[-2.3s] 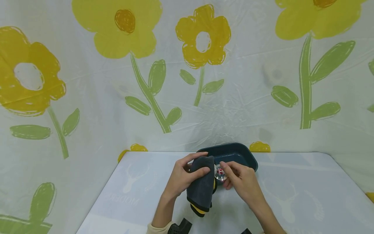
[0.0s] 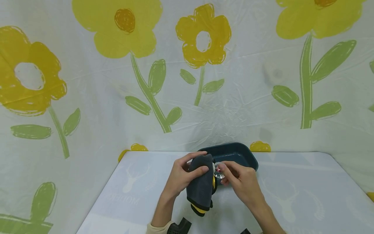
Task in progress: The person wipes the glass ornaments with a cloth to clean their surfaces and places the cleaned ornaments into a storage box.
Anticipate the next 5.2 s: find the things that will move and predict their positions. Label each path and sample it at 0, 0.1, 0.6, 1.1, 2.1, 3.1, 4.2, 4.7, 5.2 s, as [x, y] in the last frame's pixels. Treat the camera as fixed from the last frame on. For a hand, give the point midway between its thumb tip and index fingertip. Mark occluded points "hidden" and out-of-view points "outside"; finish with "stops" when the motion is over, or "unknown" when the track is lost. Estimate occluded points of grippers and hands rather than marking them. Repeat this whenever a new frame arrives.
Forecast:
right hand: [218, 167] [218, 167] [214, 168] [213, 176] [217, 167] [218, 167] [213, 177] [212, 170] [219, 167]

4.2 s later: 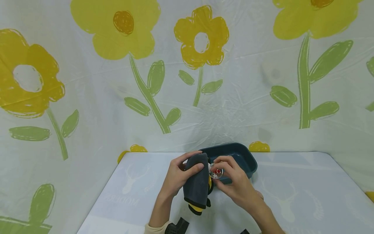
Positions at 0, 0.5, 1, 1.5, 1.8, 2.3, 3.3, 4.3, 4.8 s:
gray and yellow cloth: [197, 183] [197, 182] [200, 186] [200, 186] [200, 186] [197, 184] [197, 183] [190, 179] [190, 179]
white-based snow globe with red figure: [216, 171] [214, 169] [218, 172] [219, 172] [219, 172] [215, 171] [216, 170] [219, 168] [220, 164]
left hand: [200, 160] [200, 160] [204, 163] [205, 163] [205, 163] [200, 161] [200, 161] [191, 156] [191, 157]
right hand: [212, 177] [211, 171] [218, 168] [219, 169] [218, 168] [211, 173] [211, 171] [217, 166] [218, 163]

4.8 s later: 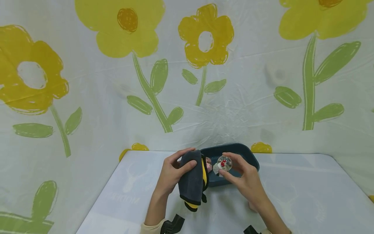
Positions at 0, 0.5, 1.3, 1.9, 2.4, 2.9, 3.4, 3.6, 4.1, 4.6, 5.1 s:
white-based snow globe with red figure: [223, 165] [222, 163] [222, 161] [223, 160] [221, 159] [221, 158] [221, 156] [221, 157] [219, 157] [219, 159] [219, 161]
right hand: [221, 164] [221, 162] [221, 160] [221, 159] [220, 159] [220, 157] [219, 155] [220, 155] [218, 156] [219, 159] [219, 161]

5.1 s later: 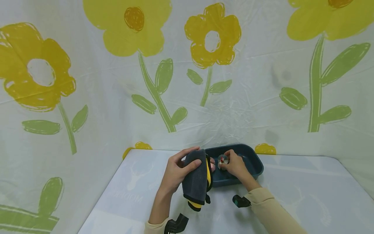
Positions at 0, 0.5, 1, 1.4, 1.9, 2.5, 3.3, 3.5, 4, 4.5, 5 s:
right hand: [223, 161] [223, 162] [222, 162] [222, 161] [222, 161] [225, 162] [230, 165] [232, 167] [238, 171] [242, 177] [246, 181]

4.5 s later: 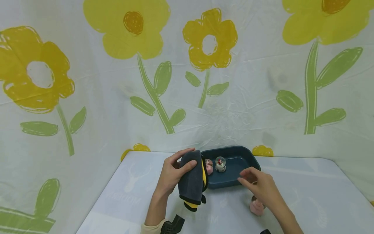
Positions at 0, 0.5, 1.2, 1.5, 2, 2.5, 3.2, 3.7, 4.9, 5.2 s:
pink-based snow globe: [257, 205] [257, 205] [257, 205] [257, 205] [257, 205] [258, 205] [259, 204] [258, 194] [250, 167] [248, 167]
right hand: [239, 179] [243, 182] [252, 187] [254, 193] [256, 201] [255, 205] [256, 204] [255, 194] [249, 164] [248, 164]

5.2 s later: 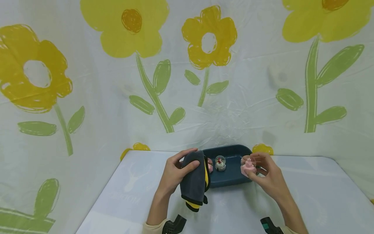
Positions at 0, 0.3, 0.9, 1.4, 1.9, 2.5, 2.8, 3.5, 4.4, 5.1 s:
pink-based snow globe: [248, 166] [248, 165] [248, 164] [245, 163] [243, 162] [237, 162] [231, 166] [221, 170] [216, 171] [216, 170]
right hand: [248, 164] [247, 163] [245, 162] [243, 163] [241, 163] [238, 165] [234, 167] [225, 170] [218, 178] [218, 176]

